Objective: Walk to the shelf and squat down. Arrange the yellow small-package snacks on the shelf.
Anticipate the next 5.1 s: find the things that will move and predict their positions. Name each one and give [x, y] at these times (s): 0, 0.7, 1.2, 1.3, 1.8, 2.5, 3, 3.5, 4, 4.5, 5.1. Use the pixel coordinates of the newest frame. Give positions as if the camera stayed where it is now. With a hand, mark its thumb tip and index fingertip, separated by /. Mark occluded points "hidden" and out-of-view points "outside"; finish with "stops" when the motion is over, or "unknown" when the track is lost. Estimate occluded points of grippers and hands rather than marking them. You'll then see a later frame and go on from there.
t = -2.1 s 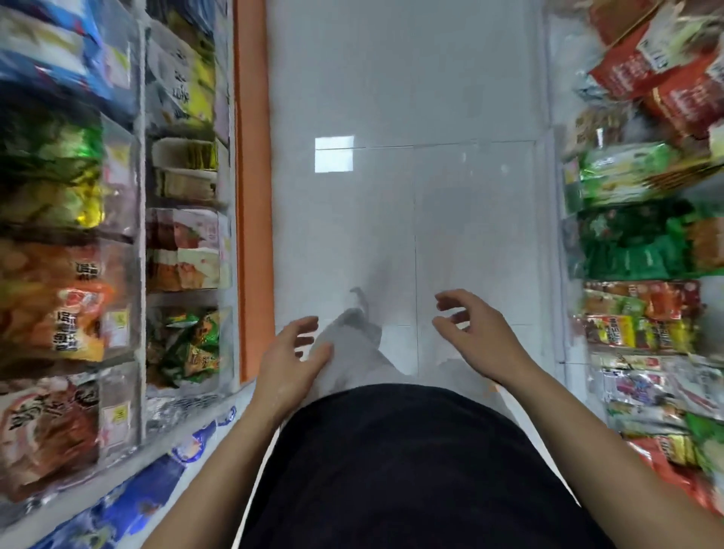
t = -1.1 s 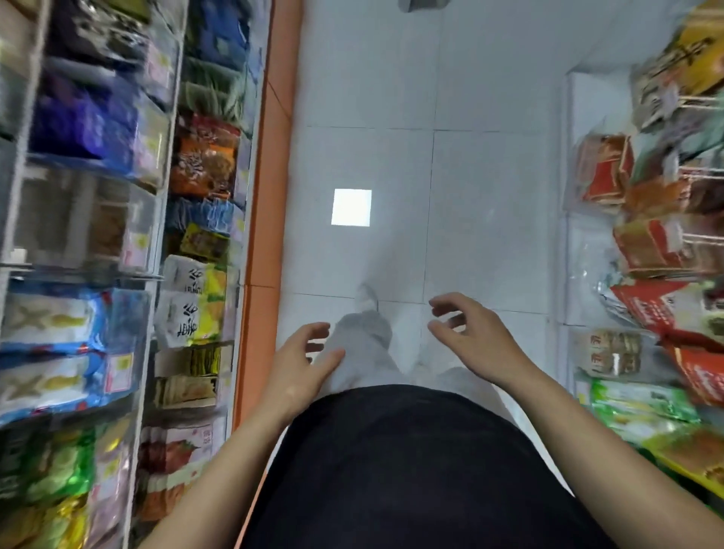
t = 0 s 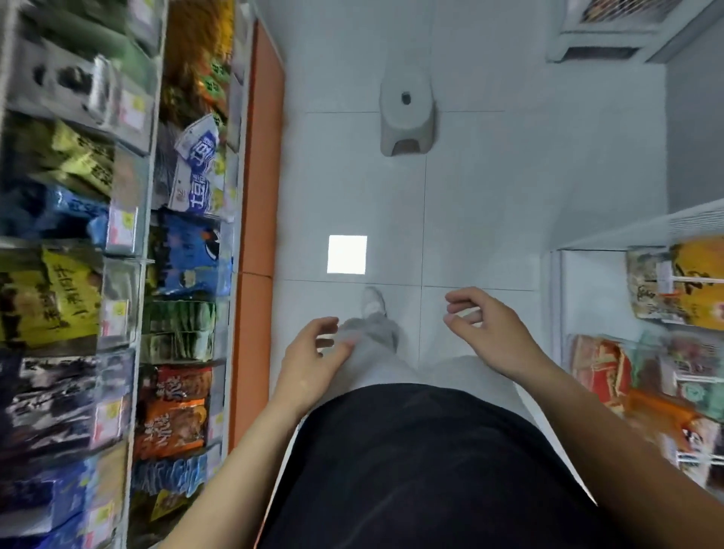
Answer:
left hand: [349, 339]/[339, 318] [372, 17]/[363, 17] outside outside outside [221, 50]/[216, 54] [216, 33]/[209, 40] [220, 32]/[204, 42] [220, 31]/[205, 45] [222, 33]/[209, 46] [223, 36]/[212, 48]
right hand: [446, 314]/[444, 300] [470, 3]/outside outside outside outside [215, 42]/[209, 43] [213, 33]/[213, 36] [163, 45]/[155, 49] [156, 60]/[152, 61] [162, 60]/[155, 61] [155, 62]/[155, 64]

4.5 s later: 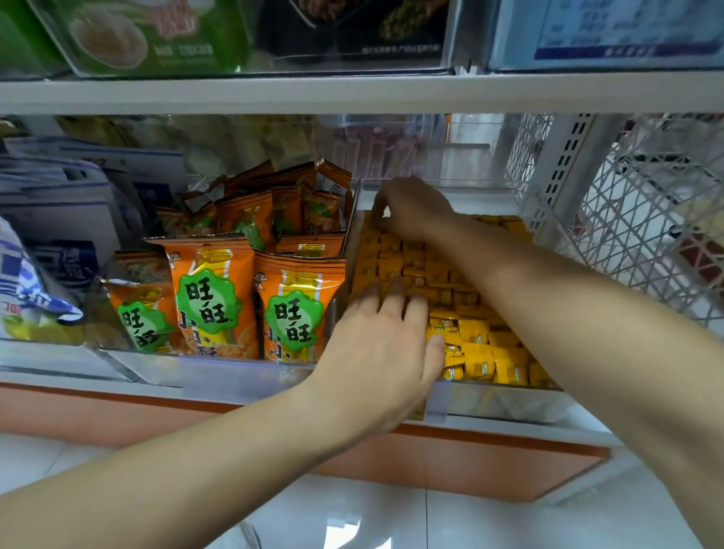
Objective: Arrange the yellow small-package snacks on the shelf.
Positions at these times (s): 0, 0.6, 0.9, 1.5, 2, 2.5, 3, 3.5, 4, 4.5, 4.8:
small yellow snack packet: hidden [373, 222] [378, 200] [467, 239] [431, 166] [371, 222] [368, 206] hidden hidden hidden hidden
small yellow snack packet: hidden hidden hidden hidden hidden hidden [393, 204] [400, 227] [430, 182] [392, 225] [392, 216]
left hand: [437, 334]/[412, 304] [431, 338]/[410, 311] [435, 333]/[413, 310] [447, 265]/[437, 248] [403, 266]/[381, 237] [380, 260]/[371, 220] [381, 261]/[374, 219] [413, 207]/[393, 203] [404, 240]/[390, 200] [375, 260]/[366, 237] [395, 252]/[388, 230]
right hand: [376, 217]/[376, 210] [374, 209]/[371, 209] [388, 183]/[386, 184] [465, 281]/[491, 275] [422, 166]/[452, 135] [376, 209]/[371, 214] [404, 186]/[397, 187] [406, 269]/[418, 264] [423, 184]/[452, 156] [396, 217]/[389, 213] [414, 219]/[406, 207]

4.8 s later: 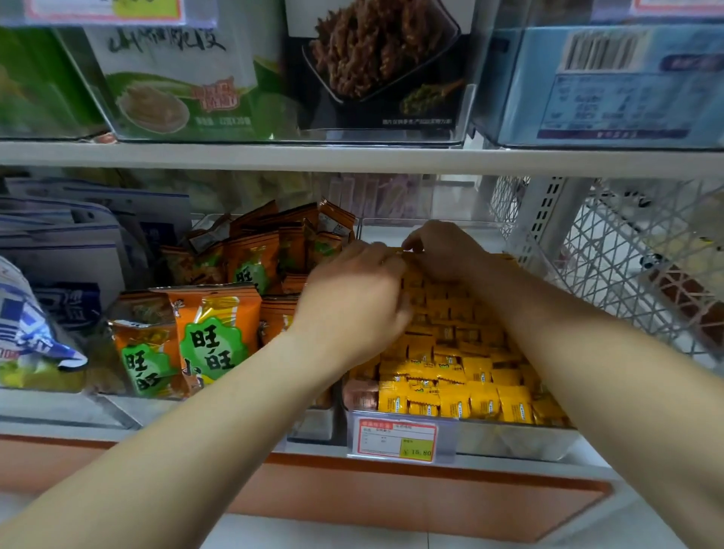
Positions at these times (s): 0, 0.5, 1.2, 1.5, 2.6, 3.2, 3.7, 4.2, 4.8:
small yellow snack packet: hidden [413, 239] [443, 238] [437, 212] [410, 256] hidden hidden hidden hidden
small yellow snack packet: hidden hidden hidden hidden [430, 261] [438, 235] [466, 241] [447, 226] [431, 253]
left hand: [403, 294]/[394, 271] [456, 310]/[425, 284] [443, 246]/[433, 229] [436, 274]/[411, 264] [444, 287]/[427, 258] [447, 291]/[430, 267] [471, 246]/[461, 225] [438, 278]/[423, 253] [454, 282]/[447, 259]
right hand: [413, 257]/[404, 246] [422, 220]/[421, 221] [450, 223]/[451, 205] [439, 208]/[463, 186] [434, 256]/[425, 246] [452, 210]/[450, 217] [489, 237]/[493, 210] [449, 222]/[460, 200] [465, 255]/[450, 245]

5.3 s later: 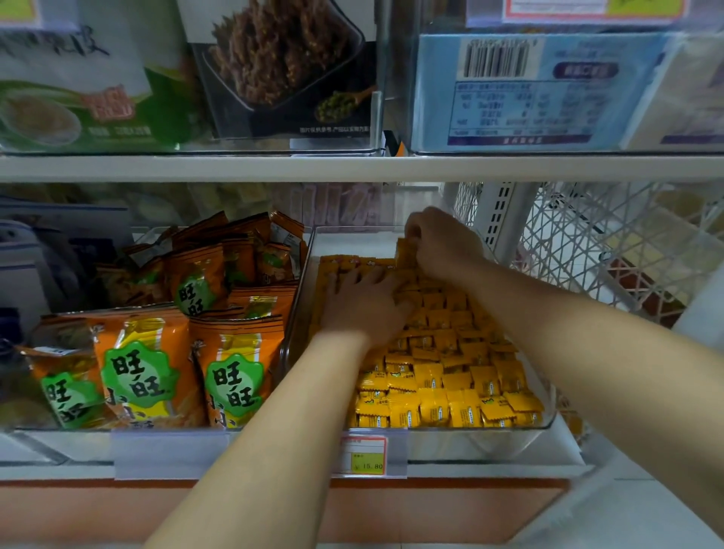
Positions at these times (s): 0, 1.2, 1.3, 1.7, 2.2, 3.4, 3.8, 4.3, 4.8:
small yellow snack packet: [406, 254] [415, 234] [409, 242] hidden hidden hidden hidden hidden hidden
small yellow snack packet: hidden hidden hidden hidden [420, 257] [441, 227] [432, 231] [424, 253] hidden
left hand: [410, 295]/[408, 271] [421, 292]/[408, 263] [421, 293]/[410, 264] [433, 294]/[427, 258] [434, 297]/[429, 266] [431, 290]/[419, 264] [432, 292]/[429, 260] [437, 297]/[428, 263] [444, 297]/[441, 266]
right hand: [418, 244]/[409, 242] [420, 231]/[422, 212] [419, 237]/[413, 223] [430, 257]/[414, 246] [429, 246]/[422, 246] [442, 228]/[449, 200] [438, 230]/[442, 207] [434, 251]/[423, 244] [439, 256]/[431, 248]

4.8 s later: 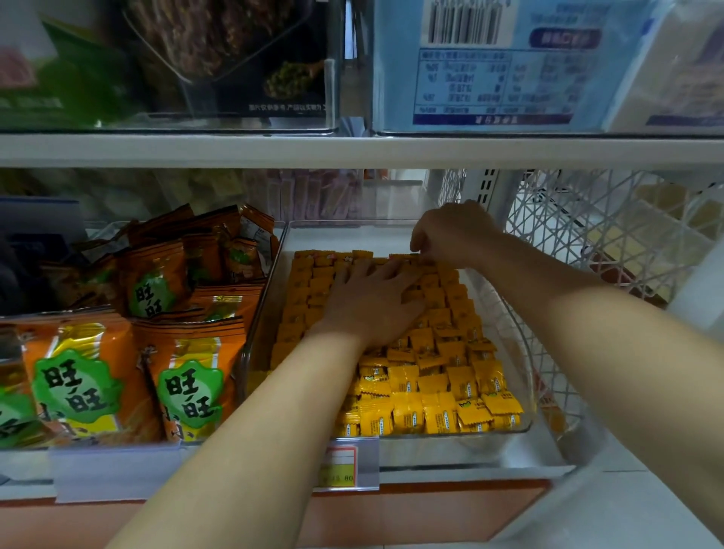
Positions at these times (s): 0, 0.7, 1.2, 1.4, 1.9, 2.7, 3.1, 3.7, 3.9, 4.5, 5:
small yellow snack packet: [421, 259] [438, 217] [436, 231] [441, 223] [434, 230] [421, 250] hidden hidden hidden hidden hidden
small yellow snack packet: hidden hidden hidden hidden hidden hidden hidden [436, 243] [448, 219] [439, 221] [436, 256]
left hand: [423, 294]/[420, 261] [419, 261]/[411, 240] [441, 265]/[432, 226] [434, 255]/[414, 235] [437, 290]/[426, 257] [436, 292]/[425, 257] [439, 293]/[437, 259] [441, 298]/[438, 263] [433, 266]/[427, 242] [442, 250]/[441, 230] [447, 301]/[439, 265]
right hand: [419, 251]/[411, 242] [468, 195]/[462, 201] [447, 218]/[450, 186] [451, 206]/[454, 187] [437, 222]/[430, 204] [421, 246]/[419, 235] [434, 246]/[430, 232] [453, 229]/[443, 228] [483, 200]/[472, 204] [441, 211]/[436, 190] [432, 253]/[430, 246]

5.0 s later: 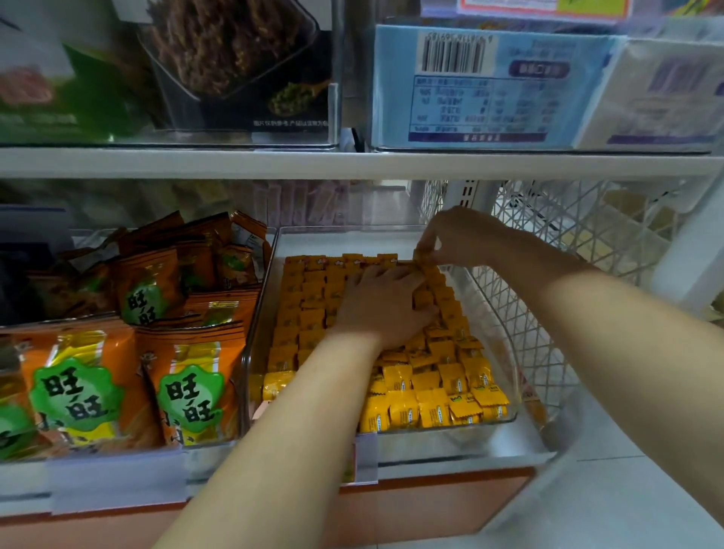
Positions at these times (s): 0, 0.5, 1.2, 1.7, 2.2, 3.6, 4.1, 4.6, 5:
small yellow snack packet: hidden [426, 267] [427, 242] [440, 234] [432, 259] hidden hidden hidden hidden
small yellow snack packet: hidden hidden hidden hidden hidden [403, 240] [416, 229] [409, 271] hidden
left hand: [435, 302]/[426, 268] [433, 303]/[433, 270] [436, 233]/[439, 251] [426, 266]/[411, 244] [416, 297]/[415, 274] [412, 237]/[404, 228] [411, 266]/[395, 244] [395, 304]/[393, 275] [387, 304]/[390, 279]
right hand: [419, 257]/[417, 250] [428, 266]/[417, 265] [442, 279]/[442, 272] [448, 218]/[443, 201] [434, 255]/[426, 248] [421, 277]/[421, 270] [427, 222]/[431, 198] [417, 274]/[414, 275] [391, 270]/[383, 265]

